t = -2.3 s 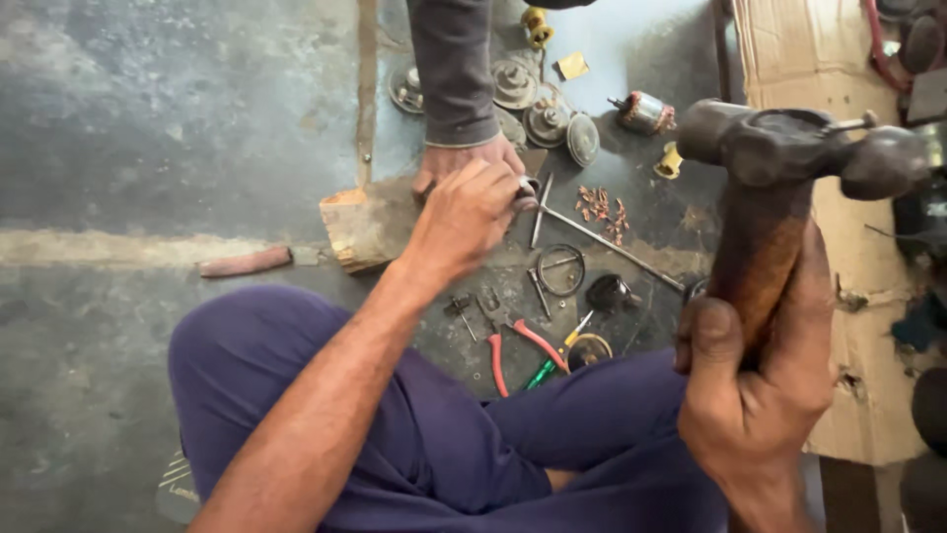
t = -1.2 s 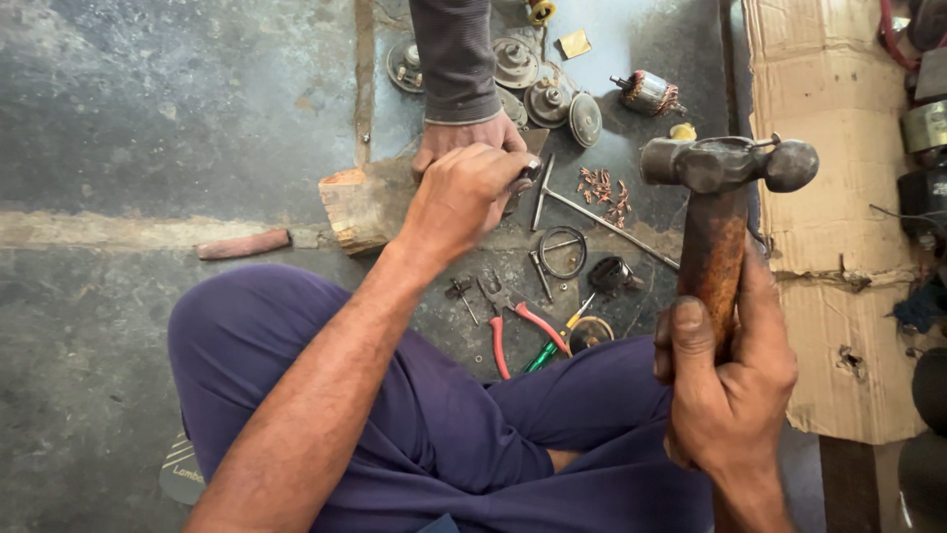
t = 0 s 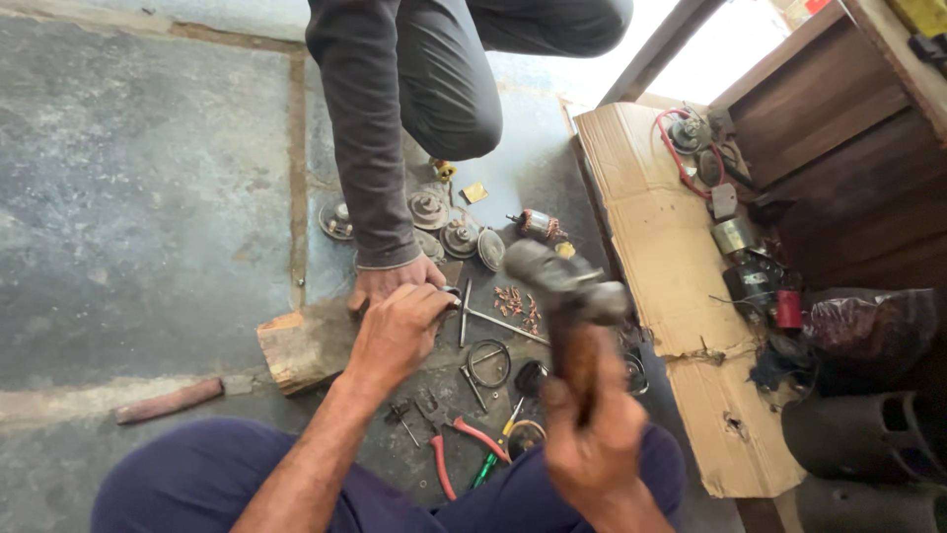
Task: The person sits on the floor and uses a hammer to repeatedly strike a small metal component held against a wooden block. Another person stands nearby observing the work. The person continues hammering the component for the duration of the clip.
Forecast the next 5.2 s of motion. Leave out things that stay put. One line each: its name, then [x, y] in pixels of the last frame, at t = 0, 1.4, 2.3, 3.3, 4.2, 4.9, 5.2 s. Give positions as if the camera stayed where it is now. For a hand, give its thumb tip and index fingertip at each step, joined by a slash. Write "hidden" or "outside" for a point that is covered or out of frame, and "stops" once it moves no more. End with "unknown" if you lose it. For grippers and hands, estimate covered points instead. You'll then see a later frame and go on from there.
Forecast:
ball-peen hammer with wooden handle: [574, 348] [503, 341] [603, 348] [603, 357] [685, 349] [517, 336] [566, 340]
thin steel punch rod: [448, 298] hidden [443, 295] [445, 289] [448, 294] [438, 291] [429, 274]
round metal cup-shaped housing: [445, 301] hidden [443, 297] [444, 292] [440, 294] [433, 293] [434, 284]
left hand: [441, 315]/[448, 299] [443, 314]/[450, 298] [438, 310]/[444, 290] [441, 303]/[442, 290] [438, 308]/[445, 291] [431, 308]/[438, 289] [438, 292]/[437, 276]
right hand: [539, 370]/[574, 309] [521, 371]/[546, 307] [593, 385]/[630, 320] [592, 400]/[622, 334] [582, 376]/[613, 315] [523, 367]/[540, 304] [573, 327]/[567, 301]

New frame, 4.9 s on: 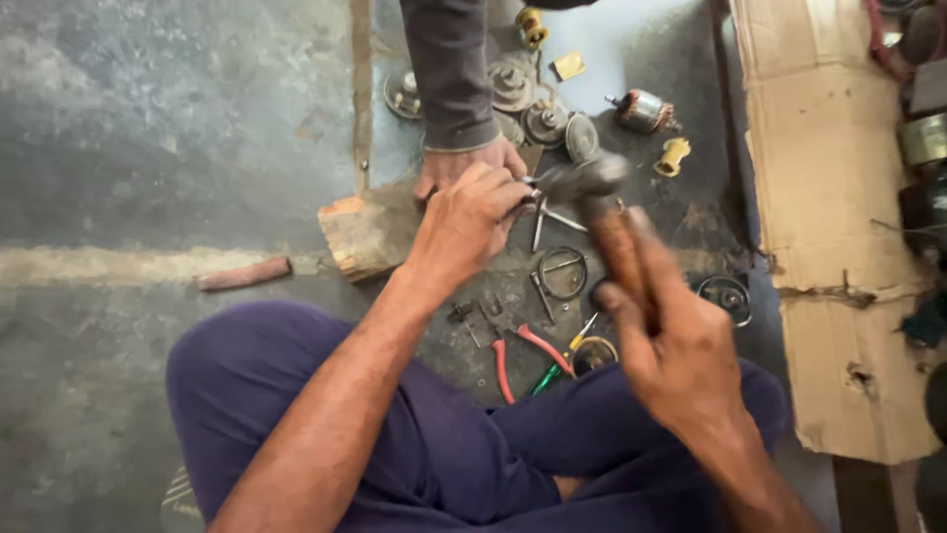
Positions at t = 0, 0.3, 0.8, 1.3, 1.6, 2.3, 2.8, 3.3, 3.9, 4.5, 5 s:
ball-peen hammer with wooden handle: [618, 252] [669, 268] [656, 286] [651, 283] [667, 269] [625, 232] [728, 219] [871, 236] [733, 240] [611, 260] [611, 257]
thin steel punch rod: [527, 194] [520, 171] [517, 180] [528, 192] [536, 199] [547, 190] [546, 189] [544, 188] [543, 179] [545, 222] [549, 220]
round metal cup-shaped housing: [521, 195] [525, 184] [541, 175] [541, 173] [534, 187] [534, 191] [530, 191] [534, 197] [532, 193] [540, 218] [544, 220]
left hand: [516, 213]/[528, 191] [527, 193]/[530, 175] [533, 192]/[539, 175] [525, 199]/[544, 178] [524, 204]/[545, 181] [531, 208]/[544, 189] [524, 213]/[539, 192] [529, 209]/[537, 190] [527, 204]/[533, 187] [529, 233]/[540, 219] [531, 238]/[548, 219]
right hand: [619, 289]/[656, 217] [683, 254]/[680, 224] [683, 256]/[657, 251] [677, 249]/[651, 254] [665, 267]/[676, 235] [624, 276]/[660, 204] [687, 283]/[731, 217] [667, 278]/[716, 204] [703, 285]/[760, 207] [608, 300]/[644, 226] [604, 294]/[641, 233]

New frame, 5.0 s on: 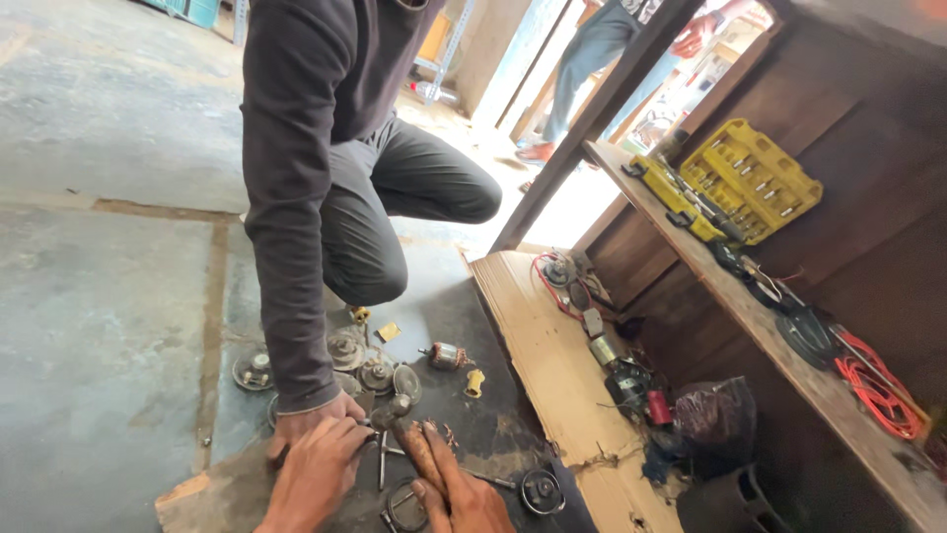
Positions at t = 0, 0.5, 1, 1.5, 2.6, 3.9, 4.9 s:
ball-peen hammer with wooden handle: [419, 452] [431, 444] [407, 462] [402, 456] [413, 450] [483, 482] [484, 491]
thin steel punch rod: [367, 434] [367, 430] [360, 446] [357, 442] [365, 435] [338, 441] [310, 436]
round metal cup-shaped housing: [363, 435] [364, 431] hidden hidden hidden [333, 455] [314, 449]
left hand: [354, 455]/[366, 434] [355, 455]/[368, 430] [274, 467]/[319, 467] [322, 487]/[356, 455] [357, 452]/[364, 429] [350, 449]/[357, 428] [321, 445]/[321, 431]
right hand: [422, 485]/[435, 425] [433, 487]/[442, 432] [413, 493]/[418, 443] [406, 490]/[421, 435] [415, 487]/[428, 432] [505, 504]/[507, 478] [487, 468]/[481, 449]

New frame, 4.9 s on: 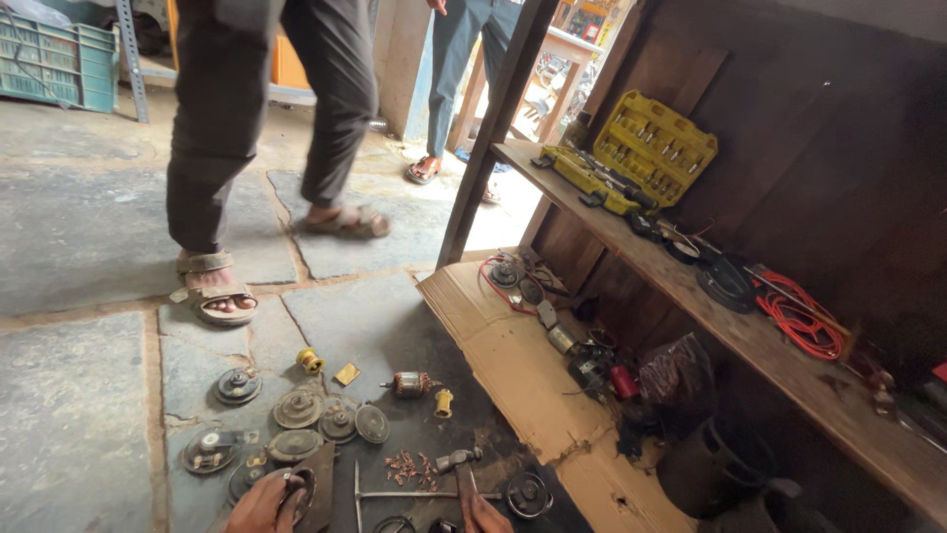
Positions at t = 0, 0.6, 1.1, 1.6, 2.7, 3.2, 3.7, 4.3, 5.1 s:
ball-peen hammer with wooden handle: [466, 490] [471, 489] [467, 495] [463, 500] [473, 513] [415, 478] [517, 342] [443, 424] [365, 489]
thin steel punch rod: [287, 481] [286, 472] [273, 470] hidden [290, 479] [305, 477] [328, 476] [347, 462] [323, 494]
round metal cup-shaped housing: [294, 493] [293, 489] [291, 489] [291, 506] [290, 480] [296, 482] [320, 486] hidden hidden
left hand: [301, 487]/[297, 473] [299, 479]/[298, 468] [296, 472]/[297, 458] [295, 472]/[294, 459] [289, 493]/[294, 472] [292, 508]/[303, 479] [326, 495]/[330, 471] [335, 488]/[342, 459] [328, 485]/[335, 462]

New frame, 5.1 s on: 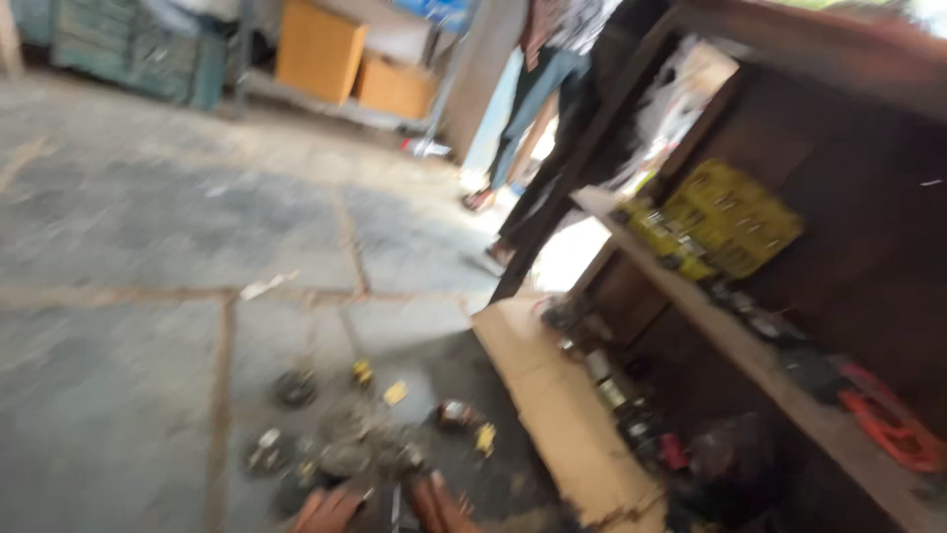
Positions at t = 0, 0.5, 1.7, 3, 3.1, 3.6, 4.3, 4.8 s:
ball-peen hammer with wooden handle: [419, 496] [608, 372] [407, 502] [421, 490] [426, 488] [437, 472] outside outside
thin steel punch rod: [364, 495] [379, 477] hidden hidden [379, 469] [371, 465] [323, 443] [334, 449]
round metal cup-shaped housing: hidden hidden hidden hidden hidden [365, 473] [356, 465] [346, 449]
left hand: [369, 487]/[378, 464] [370, 499]/[376, 472] [359, 510]/[369, 484] [365, 491]/[373, 462] [365, 494]/[378, 462] [360, 480]/[364, 465] [339, 455]/[331, 443] [337, 462]/[333, 442]
right hand: [489, 460]/[503, 427] [601, 374]/[614, 343] outside/[417, 479] [414, 522]/[408, 457] [427, 512]/[420, 450] [441, 496]/[443, 422] outside/[452, 509] outside

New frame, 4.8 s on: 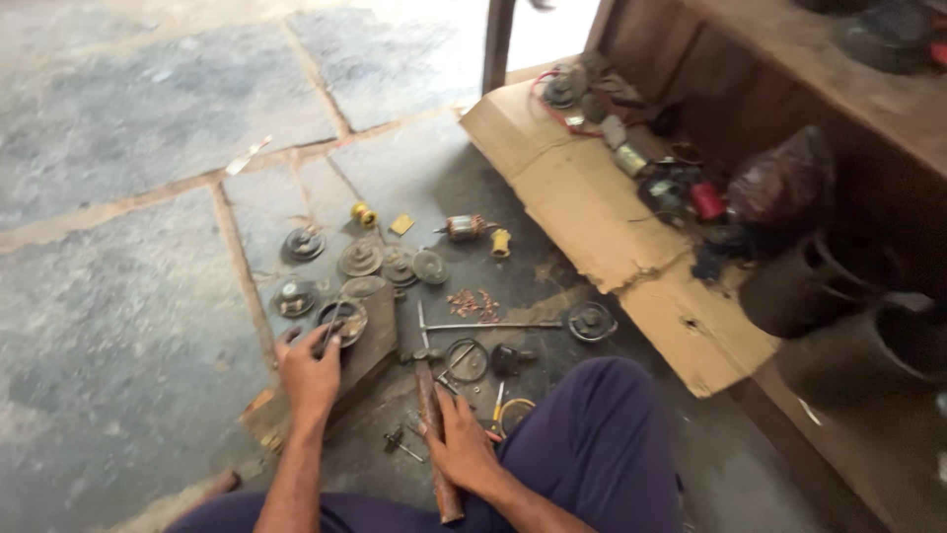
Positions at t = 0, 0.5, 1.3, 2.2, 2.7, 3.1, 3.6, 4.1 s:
ball-peen hammer with wooden handle: [435, 429] [441, 436] [441, 436] [441, 436] [441, 436] [441, 436] [441, 436] [462, 409]
thin steel punch rod: [331, 323] [435, 374] [320, 402] [279, 335] [277, 329] [271, 333] [284, 363] [243, 362]
round metal cup-shaped housing: [343, 321] [437, 409] [592, 434] hidden hidden hidden hidden hidden
left hand: [337, 333]/[330, 317] [410, 410]/[421, 400] [320, 370]/[305, 343] [303, 332]/[290, 304] [293, 319]/[285, 299] [291, 309]/[288, 295] [286, 348]/[276, 335] [245, 353]/[223, 346]
right hand: [426, 427]/[441, 383] [436, 399]/[429, 379] [599, 428]/[588, 391] [554, 339]/[558, 315] unknown

